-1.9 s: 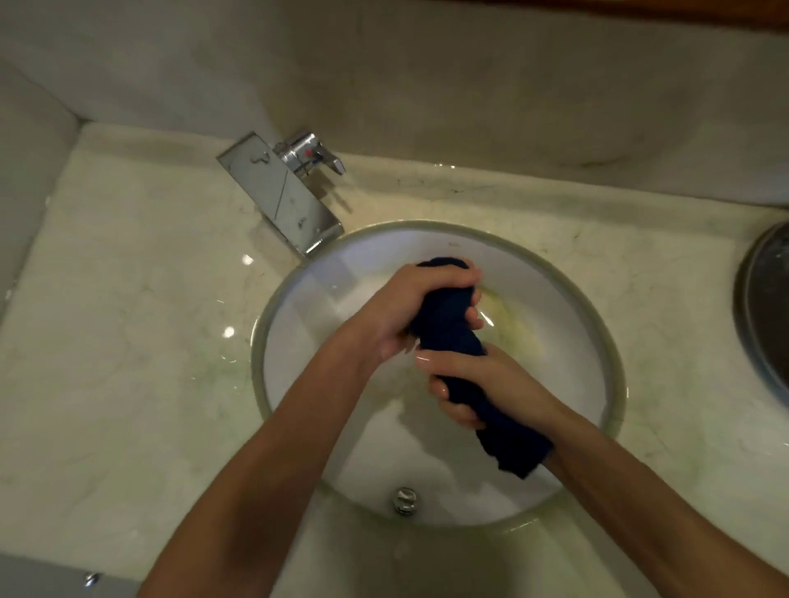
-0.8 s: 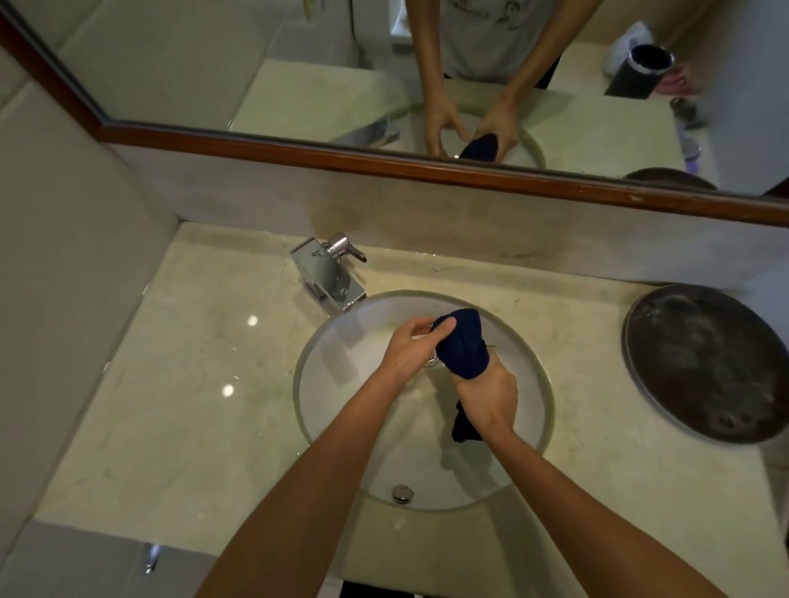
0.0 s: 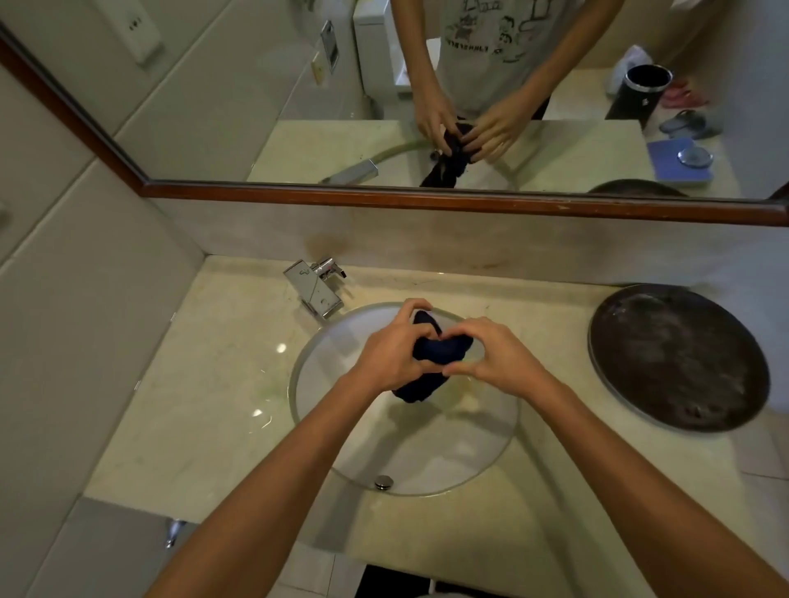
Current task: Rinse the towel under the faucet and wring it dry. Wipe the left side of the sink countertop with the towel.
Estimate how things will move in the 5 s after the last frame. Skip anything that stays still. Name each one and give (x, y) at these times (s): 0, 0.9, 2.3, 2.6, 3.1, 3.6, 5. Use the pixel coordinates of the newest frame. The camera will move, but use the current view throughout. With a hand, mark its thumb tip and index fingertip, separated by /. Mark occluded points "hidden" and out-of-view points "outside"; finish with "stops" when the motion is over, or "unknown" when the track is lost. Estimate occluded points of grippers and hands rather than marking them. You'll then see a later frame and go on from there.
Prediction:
dark blue towel: (432, 358) (455, 376) (335, 382) (252, 354) (209, 266) (239, 271) (184, 383)
left hand: (445, 366)/(435, 349) (439, 353)/(442, 352) (304, 381)/(299, 360) (221, 353)/(215, 329) (199, 282)/(192, 270) (241, 272)/(240, 258) (178, 385)/(176, 369)
right hand: (440, 374)/(439, 336) (501, 339)/(471, 353) (360, 374)/(367, 360) (269, 354)/(281, 339) (251, 260)/(263, 249) (288, 279)/(296, 265) (282, 278)/(293, 262)

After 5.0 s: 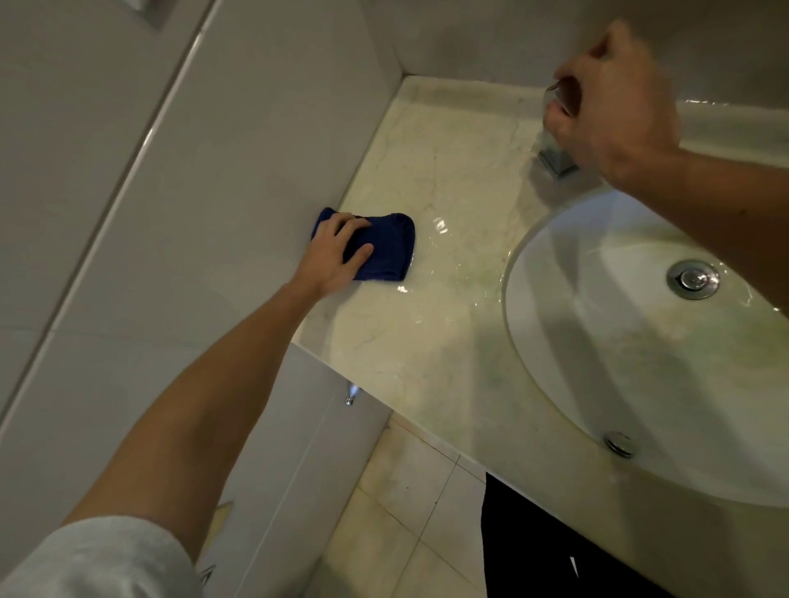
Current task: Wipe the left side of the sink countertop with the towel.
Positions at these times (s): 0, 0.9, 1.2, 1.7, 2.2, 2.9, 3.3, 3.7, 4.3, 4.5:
dark blue towel: (372, 245) (344, 285) (349, 285) (414, 296) (559, 281) (345, 297) (292, 290) (310, 290) (344, 316) (387, 350)
left hand: (367, 246)/(365, 226) (341, 279)/(332, 246) (343, 280)/(331, 251) (439, 291)/(386, 267) (561, 284)/(531, 250) (363, 300)/(326, 279) (290, 283)/(285, 288) (326, 308)/(288, 302) (350, 319)/(337, 306) (396, 351)/(382, 340)
right hand: (551, 99)/(572, 71) (550, 103)/(571, 96) (549, 101)/(568, 95) (552, 105)/(568, 84) (549, 106)/(573, 75) (549, 106)/(571, 74) (552, 106)/(569, 77) (551, 106)/(571, 76) stops

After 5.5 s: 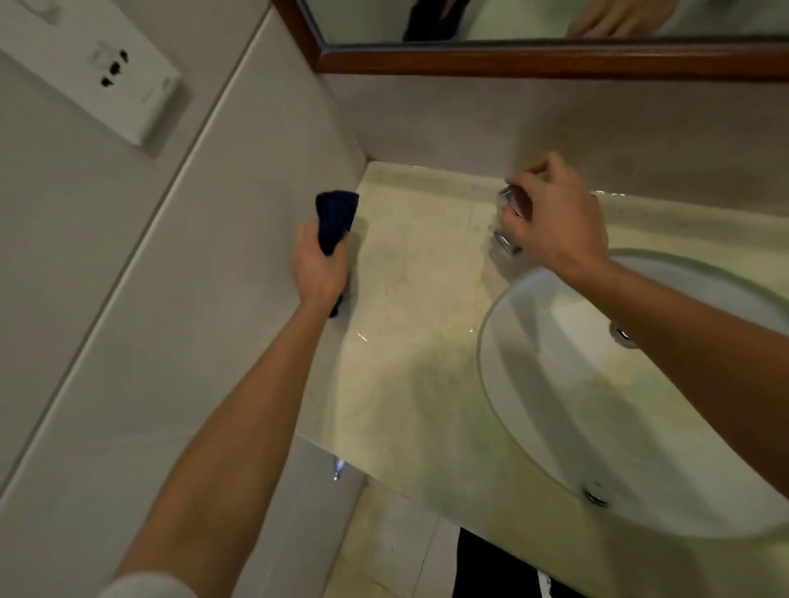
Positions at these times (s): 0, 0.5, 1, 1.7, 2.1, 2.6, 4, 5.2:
dark blue towel: (334, 237) (428, 186) (444, 208) (506, 292) (359, 214) (445, 313) (542, 430) (318, 346)
left hand: (340, 239)/(339, 242) (434, 200)/(441, 181) (447, 227)/(464, 205) (500, 300)/(513, 281) (357, 225)/(367, 206) (464, 322)/(456, 308) (548, 411)/(548, 419) (304, 338)/(306, 337)

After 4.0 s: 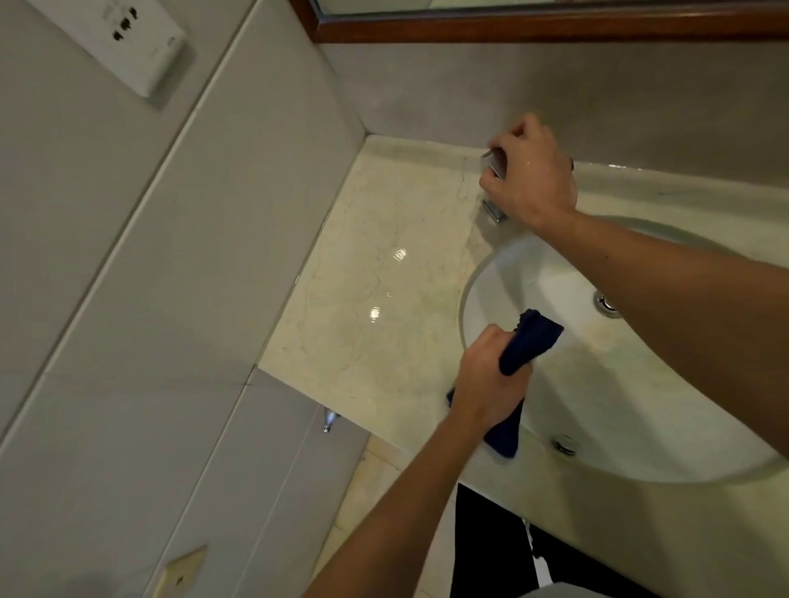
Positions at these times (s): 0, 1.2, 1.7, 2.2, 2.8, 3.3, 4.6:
dark blue towel: (512, 376) (312, 303) (355, 112) (408, 158) (478, 160) (397, 161) (533, 392)
left hand: (519, 360)/(516, 364) (299, 294)/(301, 294) (358, 135)/(344, 121) (394, 178)/(395, 154) (477, 179)/(483, 158) (387, 177)/(385, 153) (541, 416)/(514, 397)

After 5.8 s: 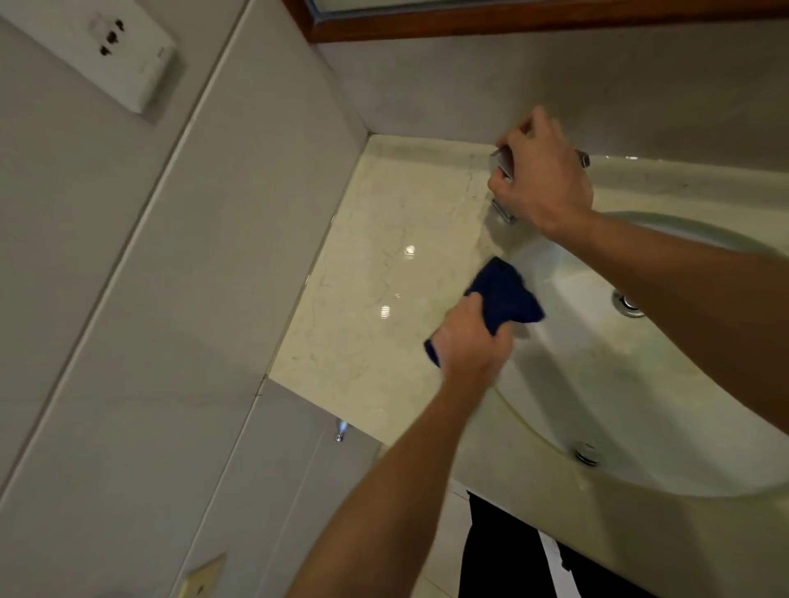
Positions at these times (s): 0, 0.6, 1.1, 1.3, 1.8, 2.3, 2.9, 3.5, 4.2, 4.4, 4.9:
dark blue towel: (491, 306) (374, 179) (452, 167) (447, 214) (449, 283) (408, 245) (471, 338) (486, 364) (394, 234) (393, 223) (424, 250)
left hand: (502, 322)/(485, 319) (375, 181)/(363, 183) (458, 185)/(456, 160) (454, 232)/(447, 208) (433, 271)/(444, 252) (419, 258)/(405, 241) (455, 342)/(461, 311) (500, 382)/(488, 363) (355, 180)/(388, 197) (370, 174)/(383, 192) (475, 254)/(418, 223)

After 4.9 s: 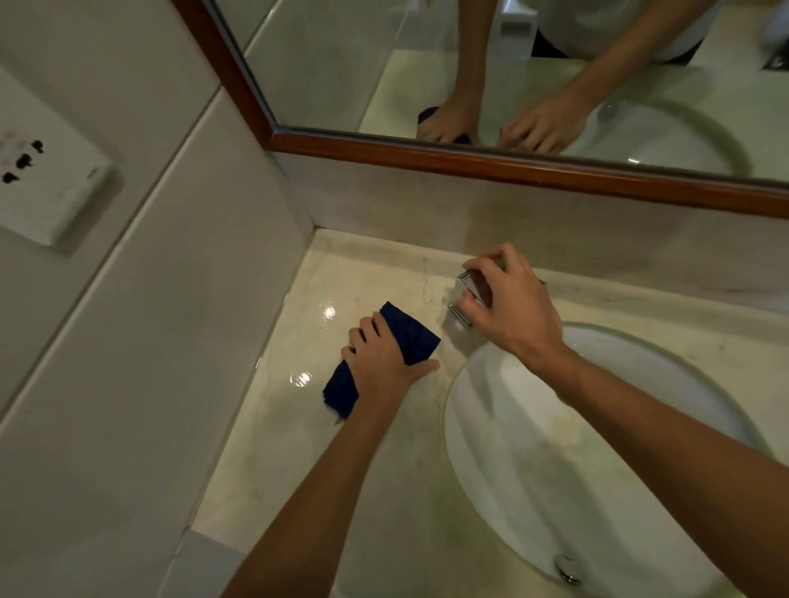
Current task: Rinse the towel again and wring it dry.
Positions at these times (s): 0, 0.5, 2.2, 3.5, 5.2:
dark blue towel: (385, 355) (501, 388) (531, 405) (508, 377) (582, 446)
left hand: (440, 361)/(376, 325) (537, 412)/(512, 352) (554, 464)/(570, 433) (518, 360)/(511, 367) (541, 350)/(546, 353)
right hand: (463, 290)/(470, 264) (534, 292)/(533, 277) (506, 359)/(504, 377) (524, 404)/(515, 374) (596, 437)/(536, 444)

